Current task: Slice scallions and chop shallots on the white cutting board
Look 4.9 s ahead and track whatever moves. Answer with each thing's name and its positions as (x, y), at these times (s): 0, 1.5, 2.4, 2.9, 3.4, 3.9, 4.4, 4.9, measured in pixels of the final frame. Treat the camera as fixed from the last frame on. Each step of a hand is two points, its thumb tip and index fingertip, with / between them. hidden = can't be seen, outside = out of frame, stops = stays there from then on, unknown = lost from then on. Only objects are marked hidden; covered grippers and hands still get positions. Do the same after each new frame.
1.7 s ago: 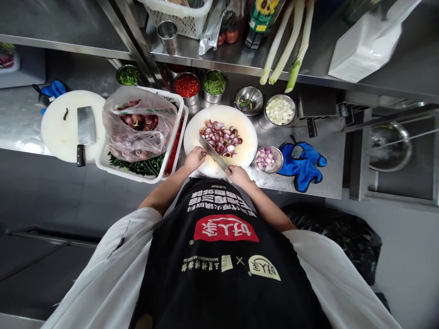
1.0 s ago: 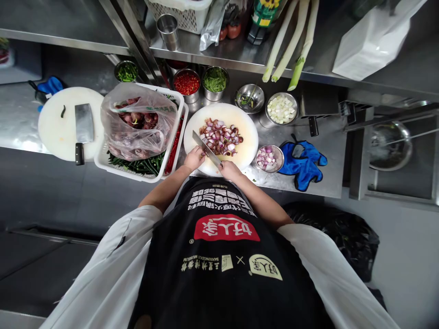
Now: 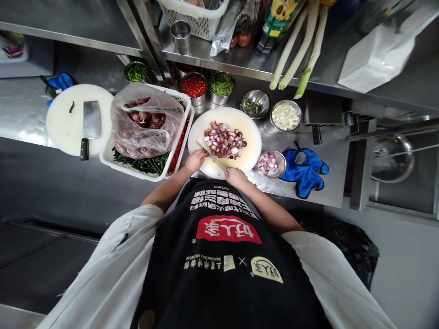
left hand: (204, 157)/(208, 158) (156, 102)/(148, 108) (208, 158)/(208, 156) (208, 159)/(209, 158) (206, 161)/(206, 157) (206, 162)/(206, 157) (205, 159)/(206, 156) (206, 158)/(207, 157)

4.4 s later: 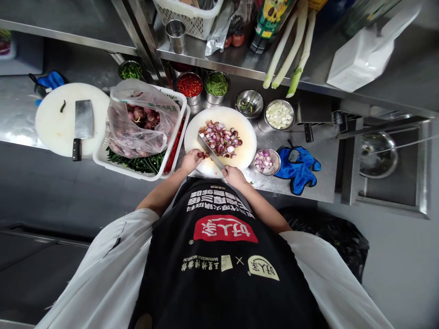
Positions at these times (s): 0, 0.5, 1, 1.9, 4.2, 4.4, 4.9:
small purple shallot: hidden hidden hidden hidden hidden (139, 122) (203, 157)
left hand: (201, 158)/(202, 155) (202, 157)/(203, 156) (198, 159)/(200, 157) (184, 147)/(186, 146) (142, 126)/(139, 113) (142, 126)/(140, 113) (203, 159)/(206, 159)

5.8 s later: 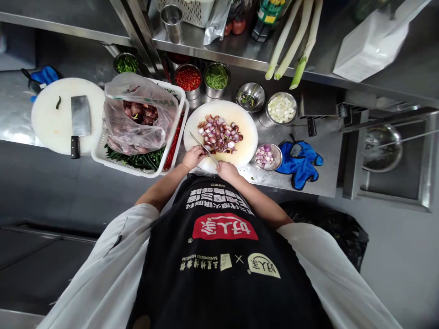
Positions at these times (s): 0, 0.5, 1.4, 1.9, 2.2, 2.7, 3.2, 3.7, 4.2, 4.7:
black-handled steel cleaver: (205, 149) (212, 149) (212, 148) (212, 149) (213, 149) (213, 150) (215, 156) (217, 159) (221, 163) (242, 160)
small purple shallot: (204, 154) (201, 153) (196, 153) (194, 148) (193, 149) stops
left hand: (204, 156)/(205, 155) (199, 160)/(201, 152) (196, 157)/(197, 154) (194, 148)/(194, 146) (192, 149)/(192, 148) (188, 153)/(188, 149) (194, 154)/(193, 148) (191, 151)/(189, 147) (191, 153)/(190, 148) (189, 156)/(189, 154)
right hand: (218, 166)/(219, 168) (224, 166)/(226, 169) (224, 166)/(226, 169) (224, 166)/(226, 169) (224, 166)/(226, 169) (225, 167)/(226, 169) (224, 170)/(229, 176) (224, 173)/(233, 178) (230, 178)/(239, 185) (246, 180)/(250, 190)

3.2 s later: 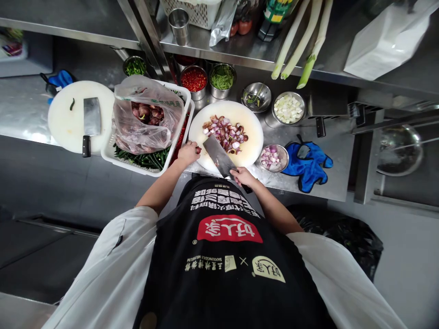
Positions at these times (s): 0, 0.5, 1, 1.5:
black-handled steel cleaver: (219, 156) (221, 159) (225, 163) (247, 160)
right hand: (228, 171)/(233, 177) (228, 174)/(237, 179) (234, 178)/(243, 185) (250, 180)/(254, 191)

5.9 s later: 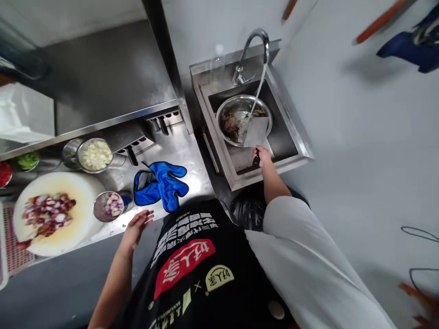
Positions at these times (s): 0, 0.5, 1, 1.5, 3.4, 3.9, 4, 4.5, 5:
black-handled steel cleaver: (257, 133) (264, 153) (288, 148) (292, 138) hidden hidden (210, 168) (65, 207) (66, 230)
left hand: (147, 215)/(147, 212) (209, 159)/(209, 158) (241, 141)/(241, 139) (239, 140)/(238, 140) (228, 171)/(231, 170) (155, 262)/(155, 262) unknown
right hand: (253, 145)/(257, 149) (257, 163)/(263, 166) (283, 159)/(284, 166) (291, 150)/(292, 157) unknown

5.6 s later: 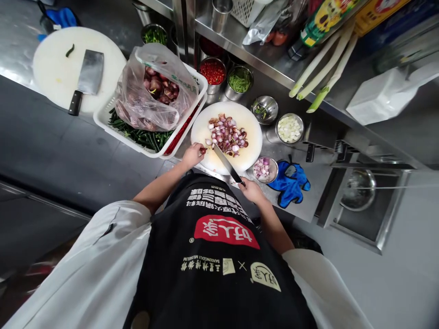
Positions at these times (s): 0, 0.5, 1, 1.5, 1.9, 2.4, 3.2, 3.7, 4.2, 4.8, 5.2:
black-handled steel cleaver: (225, 161) (225, 162) (221, 161) (221, 162) (218, 160) (221, 161) (259, 218) (269, 231) (285, 212) (301, 224) (310, 189)
blue and grey cloth: (283, 176) (283, 176) (283, 176) (283, 176) (283, 176) (283, 176) (283, 176) (283, 176) (285, 174) (308, 186) (216, 181)
left hand: (201, 154)/(203, 149) (203, 158)/(204, 154) (207, 158)/(208, 155) (207, 158)/(208, 156) (205, 159)/(207, 154) (205, 159)/(204, 156) (284, 214)/(282, 207) (305, 242)/(304, 238) (290, 179)/(291, 176) (310, 180)/(315, 182) (226, 156)/(223, 156)
right hand: (239, 184)/(238, 180) (239, 184)/(237, 180) (236, 183)/(234, 177) (234, 183)/(233, 182) (230, 178)/(230, 180) (233, 182)/(233, 183) (254, 237)/(250, 237) (265, 244)/(261, 244) (279, 232)/(275, 235) (292, 238)/(287, 244) (303, 215)/(301, 221)

